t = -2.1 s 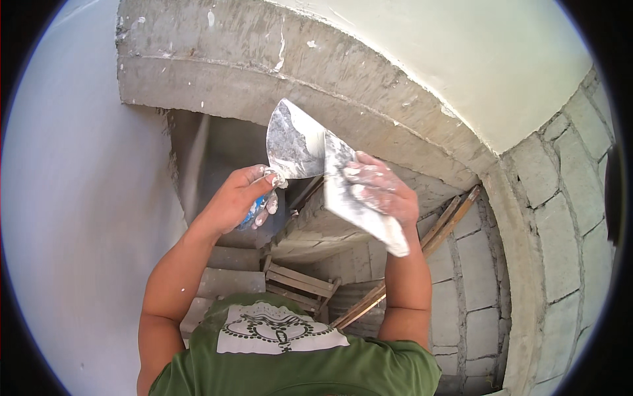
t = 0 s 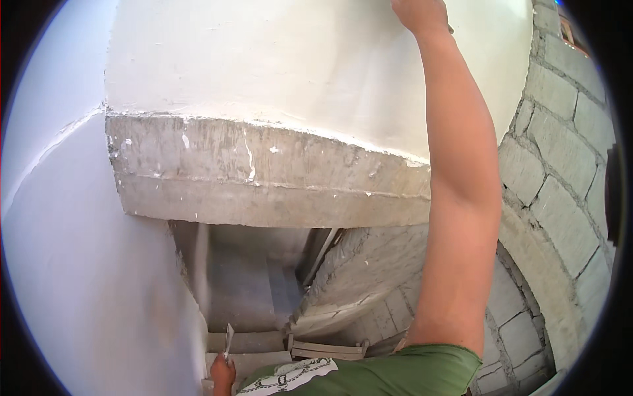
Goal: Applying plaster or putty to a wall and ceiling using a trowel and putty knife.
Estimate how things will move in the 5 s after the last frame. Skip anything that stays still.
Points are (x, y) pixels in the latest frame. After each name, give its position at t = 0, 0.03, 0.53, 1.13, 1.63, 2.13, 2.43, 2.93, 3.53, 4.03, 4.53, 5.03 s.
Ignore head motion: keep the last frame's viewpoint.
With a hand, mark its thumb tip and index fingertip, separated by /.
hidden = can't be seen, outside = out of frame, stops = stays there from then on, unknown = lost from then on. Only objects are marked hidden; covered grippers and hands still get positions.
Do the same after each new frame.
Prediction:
wide putty knife with blue handle: (228, 342) (229, 341) (239, 325) (239, 330) (249, 321) (246, 334) (254, 331) (253, 329) (225, 336) (227, 265) (204, 302) (226, 337)
rectangular steel plastering trowel: hidden hidden (362, 41) (357, 88) (351, 130) outside (389, 120) (382, 39) (324, 90) (269, 268) (249, 152) (153, 89)
left hand: (231, 360)/(225, 356) (231, 361)/(225, 355) (236, 346)/(230, 339) (237, 350)/(232, 345) (240, 342)/(235, 335) (246, 355)/(239, 348) (252, 352)/(246, 347) (251, 350)/(245, 343) (227, 358)/(221, 353) (224, 295)/(234, 294) (210, 343)/(218, 337) (233, 363)/(237, 362)
right hand: outside outside (375, 54)/(363, 38) outside (356, 131)/(339, 110) (443, 13)/outside (396, 135)/(386, 111) (372, 36)/(364, 14) (334, 104)/(324, 86) (282, 281)/(265, 266) (266, 158)/(229, 158) (159, 93)/(154, 91)

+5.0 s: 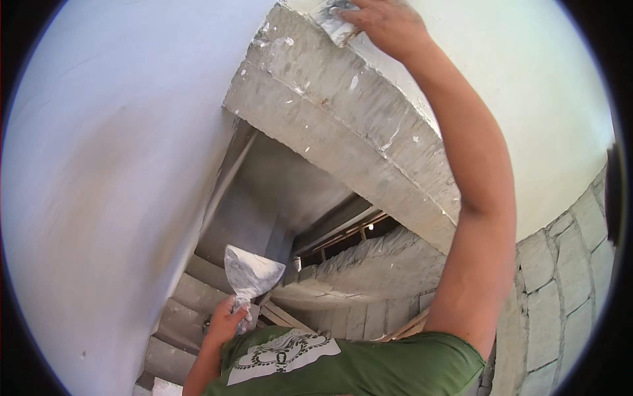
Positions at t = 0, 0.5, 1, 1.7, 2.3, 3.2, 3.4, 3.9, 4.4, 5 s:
wide putty knife with blue handle: (250, 275) (241, 249) (298, 216) (279, 236) (227, 280) (267, 268) (259, 270) (257, 260) (347, 253) (367, 186)
rectangular steel plastering trowel: (351, 12) (442, 82) (482, 203) (438, 231) (402, 27) (483, 93) (454, 79) (496, 191) (376, 292) (295, 372)
left hand: (245, 305)/(248, 305) (239, 280)/(241, 276) (292, 253)/(294, 245) (260, 258)/(263, 239) (226, 302)/(219, 289) (258, 289)/(254, 276) (252, 293)/(248, 279) (251, 283)/(249, 276) (326, 274)/(329, 273) (359, 220)/(350, 217)
right hand: (358, 21)/(348, 14) (445, 94)/(426, 82) (480, 219)/(483, 206) (447, 236)/(450, 217) (401, 49)/(383, 41) (476, 114)/(463, 95) (448, 103)/(431, 86) (485, 202)/(481, 186) (373, 300)/(374, 287) (298, 369)/(298, 370)

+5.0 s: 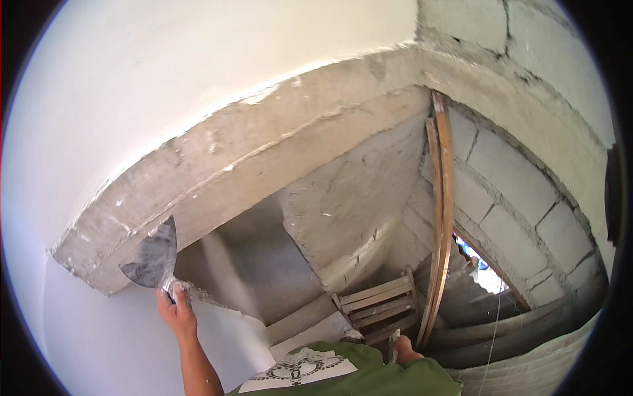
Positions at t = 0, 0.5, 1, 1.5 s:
wide putty knife with blue handle: (155, 259) (250, 203) (235, 238) (291, 259)
rectangular steel plastering trowel: (394, 346) (392, 316) (395, 320) (320, 254)
left hand: (178, 284)/(179, 283) (257, 231)/(247, 228) (250, 262)/(251, 265) (279, 275)/(274, 249)
right hand: (392, 343)/(396, 342) (391, 308)/(396, 307) (395, 311)/(398, 310) (338, 242)/(329, 241)

